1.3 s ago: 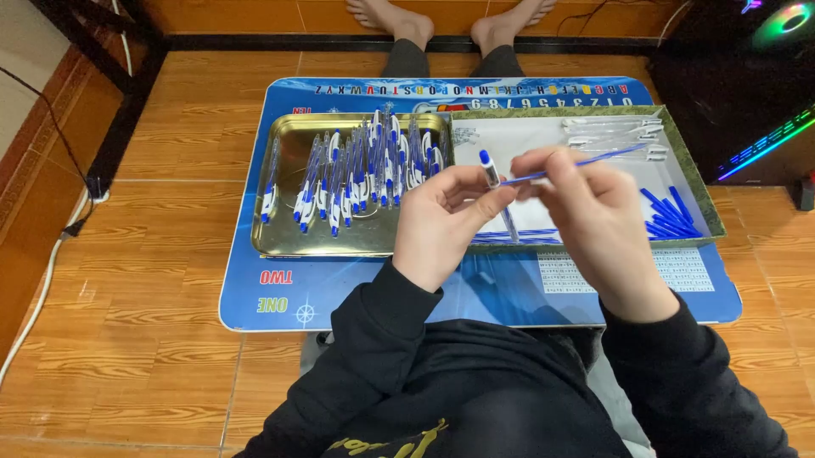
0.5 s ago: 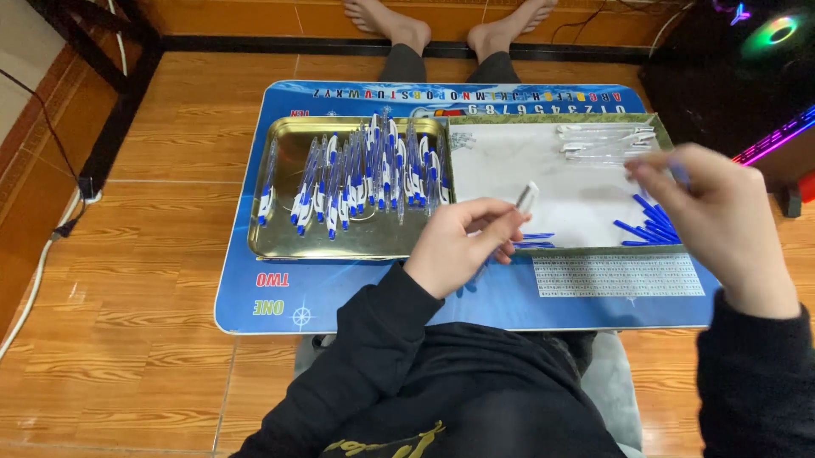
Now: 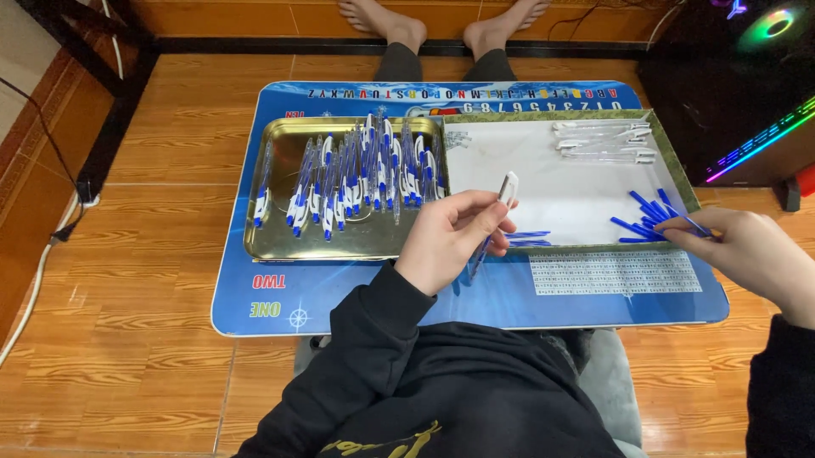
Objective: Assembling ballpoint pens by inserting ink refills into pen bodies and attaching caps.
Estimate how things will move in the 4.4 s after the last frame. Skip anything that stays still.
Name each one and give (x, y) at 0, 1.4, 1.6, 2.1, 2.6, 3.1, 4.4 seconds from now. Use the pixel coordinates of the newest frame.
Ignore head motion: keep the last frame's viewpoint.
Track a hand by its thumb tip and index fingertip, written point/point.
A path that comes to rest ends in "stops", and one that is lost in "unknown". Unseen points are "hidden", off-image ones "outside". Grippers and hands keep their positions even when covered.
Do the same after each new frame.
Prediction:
thin blue ink refill: (689, 221) (740, 101) (651, 97) (622, 151) (693, 114) (656, 131) (531, 108)
clear pen barrel with white clip: (494, 225) (701, 63) (601, 110) (603, 152) (672, 125) (621, 149) (611, 171)
thin blue ink refill: hidden (537, 166) (531, 160) (503, 161) (494, 156) (508, 154) (509, 210)
left hand: (503, 211)/(516, 208) (483, 209)/(497, 209) (480, 206)/(493, 208) (471, 202)/(484, 203) (465, 201)/(476, 199) (469, 200)/(480, 199) (468, 222)/(464, 223)
right hand: (672, 239)/(677, 236) (755, 37)/(736, 29) (605, 126)/(617, 113) (616, 168)/(613, 157) (680, 128)/(660, 120) (649, 159)/(628, 138) (518, 127)/(517, 143)

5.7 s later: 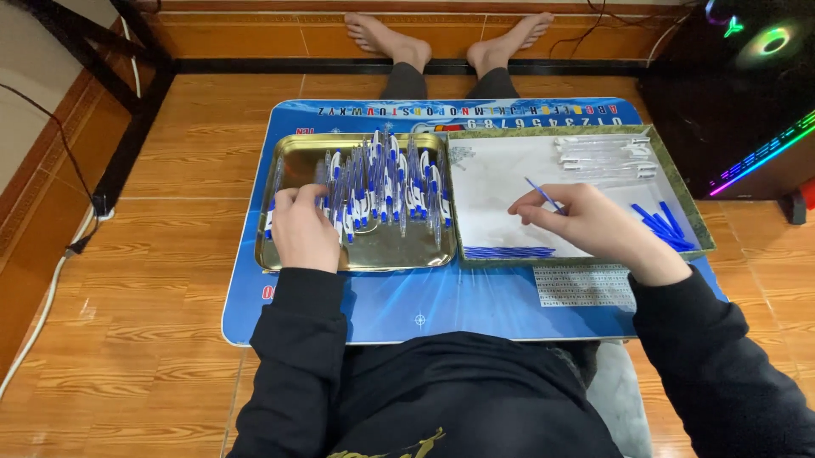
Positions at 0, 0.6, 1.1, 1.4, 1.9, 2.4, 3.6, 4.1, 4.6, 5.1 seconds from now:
thin blue ink refill: (545, 196) (601, 180) (549, 219) (547, 220) (554, 205) (557, 194) (691, 219) (652, 200) (746, 156) (655, 171)
clear pen barrel with white clip: hidden (452, 186) (484, 212) (485, 215) (489, 226) (498, 225) (484, 242) (537, 207) (671, 140) (639, 167)
blue pen plunger: hidden (387, 179) (434, 185) (436, 185) (478, 192) (524, 197) (654, 241) hidden hidden hidden
thin blue ink refill: hidden hidden hidden hidden hidden hidden hidden hidden (526, 192) (505, 173)
left hand: (316, 211)/(324, 193) (444, 200)/(399, 130) (468, 205)/(472, 192) (479, 203)/(472, 191) (502, 228)/(492, 210) (513, 233)/(502, 214) (485, 228)/(498, 197) (474, 215)/(477, 201) (472, 215)/(485, 214) (453, 204)/(472, 212)
right hand: (529, 212)/(520, 215) (581, 163)/(554, 194) (513, 209)/(497, 214) (525, 202)/(497, 209) (550, 193)/(509, 217) (527, 204)/(505, 196) (679, 229)/(691, 228) (617, 202)/(574, 196) (684, 139)/(661, 135) (636, 181)/(636, 162)

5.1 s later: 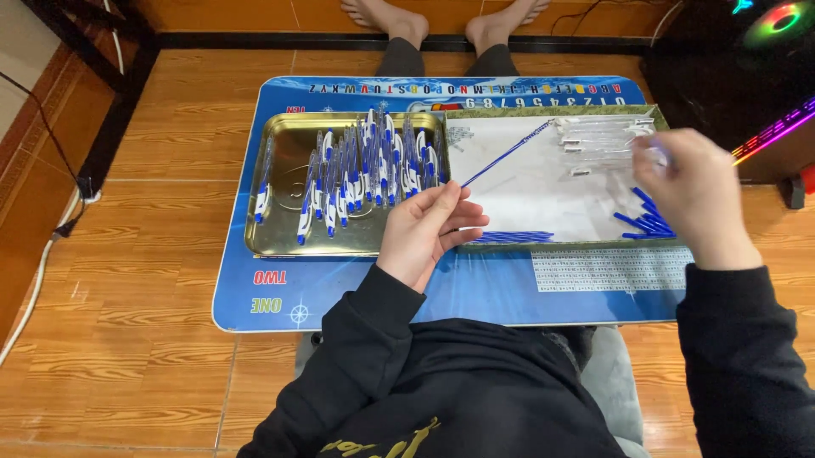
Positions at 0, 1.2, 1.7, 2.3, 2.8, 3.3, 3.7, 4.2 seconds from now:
thin blue ink refill: (662, 153) (589, 95) (487, 136) (507, 116) (530, 150) (502, 213) (502, 212) (506, 207)
thin blue ink refill: (506, 154) (510, 167) (530, 184) (470, 149) (490, 165) (508, 235) (498, 236) (498, 236)
left hand: (451, 187)/(470, 196) (487, 215)/(489, 221) (496, 229)/(497, 230) (454, 197)/(462, 200) (467, 201)/(476, 195) (451, 195)/(468, 182) (348, 164)/(364, 156) (340, 185)/(328, 169)
right hand: (641, 163)/(642, 143) (544, 103)/(522, 117) (459, 145)/(457, 154) (480, 132)/(459, 129) (495, 169)/(485, 147) (501, 234)/(501, 226) (497, 233)/(496, 232) (502, 220)/(498, 219)

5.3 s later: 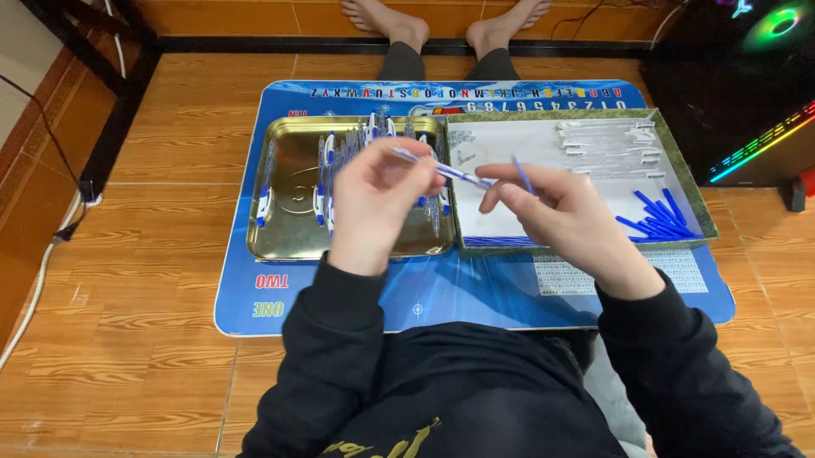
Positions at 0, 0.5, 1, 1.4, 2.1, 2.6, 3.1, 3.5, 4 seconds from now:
thin blue ink refill: (523, 178) (603, 143) (539, 161) (554, 182) (529, 197) (544, 177) (583, 170) (685, 113) (667, 213)
clear pen barrel with white clip: (446, 169) (527, 170) (487, 196) (466, 183) (472, 204) (477, 204) (514, 205) (507, 203) (388, 159)
blue pen plunger: hidden (578, 143) (512, 171) (473, 145) (440, 153) (463, 156) (525, 146) (594, 134) (637, 230)
left hand: (431, 167)/(429, 150) (469, 207)/(471, 192) (493, 207)/(496, 189) (462, 180)/(477, 177) (466, 179)/(460, 169) (488, 194)/(477, 179) (523, 213)/(512, 193) (507, 209)/(514, 201) (380, 135)/(398, 122)
right hand: (508, 191)/(486, 176) (564, 157)/(545, 143) (527, 172)/(509, 191) (547, 174)/(517, 178) (509, 188)/(479, 184) (533, 170)/(496, 192) (547, 178)/(526, 167) (618, 131)/(604, 123) (653, 228)/(659, 222)

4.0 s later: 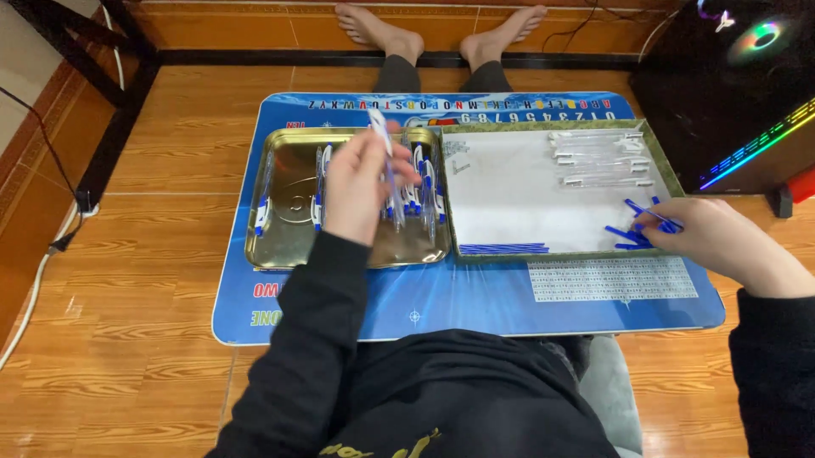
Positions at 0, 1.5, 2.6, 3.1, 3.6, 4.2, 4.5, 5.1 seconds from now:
thin blue ink refill: (661, 219) hidden (577, 49) (739, 80) (607, 155) (509, 120) (471, 136) (545, 189)
clear pen barrel with white clip: (388, 165) (420, 158) (508, 73) (685, 87) (612, 161) hidden hidden hidden
thin blue ink refill: hidden hidden (463, 120) (432, 103) (423, 123) (466, 147) (436, 123) (507, 234)
left hand: (380, 143)/(398, 130) (394, 111)/(397, 99) (444, 142)/(465, 141) (420, 131)/(438, 124) (421, 137)/(437, 130) (452, 169)/(454, 162) (424, 147)/(424, 144) (495, 224)/(491, 229)
right hand: (648, 234)/(654, 228) (549, 8)/(542, 17) (544, 41)/(534, 53) (698, 78)/(685, 69) (606, 162)/(602, 148) (492, 128)/(481, 141) (466, 147)/(479, 163) (544, 202)/(531, 207)

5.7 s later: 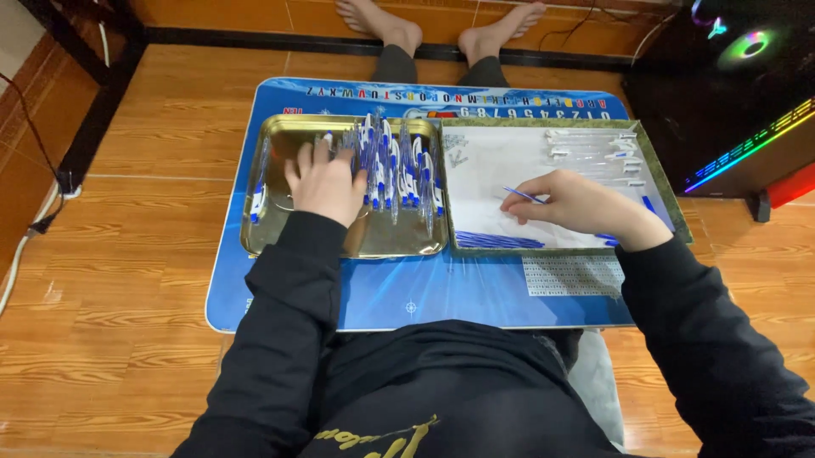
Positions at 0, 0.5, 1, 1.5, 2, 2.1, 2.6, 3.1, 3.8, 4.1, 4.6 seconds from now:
thin blue ink refill: (525, 196) (503, 183) (515, 169) (523, 167) (517, 181) (528, 165) (579, 150) (715, 134) (676, 233) (689, 228) (617, 193)
clear pen barrel with white clip: hidden hidden (332, 127) (452, 151) (455, 161) (463, 164) (483, 185) (523, 197) (478, 199) (471, 207) (541, 174)
blue pen plunger: hidden hidden (339, 108) (455, 102) (423, 111) (435, 117) (492, 135) (618, 139) (639, 242) (633, 242) hidden
left hand: (364, 173)/(351, 156) (331, 170)/(331, 149) (338, 142)/(334, 130) (451, 148)/(452, 143) (460, 148)/(449, 141) (473, 157)/(465, 148) (500, 183)/(489, 174) (516, 206)/(521, 208) (483, 188)/(497, 188) (468, 186)/(474, 143) (476, 196)/(485, 189)
right hand: (517, 212)/(506, 211) (495, 191)/(484, 201) (501, 166)/(498, 203) (519, 159)/(491, 152) (502, 168)/(479, 164) (530, 155)/(497, 155) (583, 138)/(547, 128) (654, 126)/(628, 127) (659, 251)/(659, 248) (668, 237)/(671, 238) (554, 187)/(546, 165)

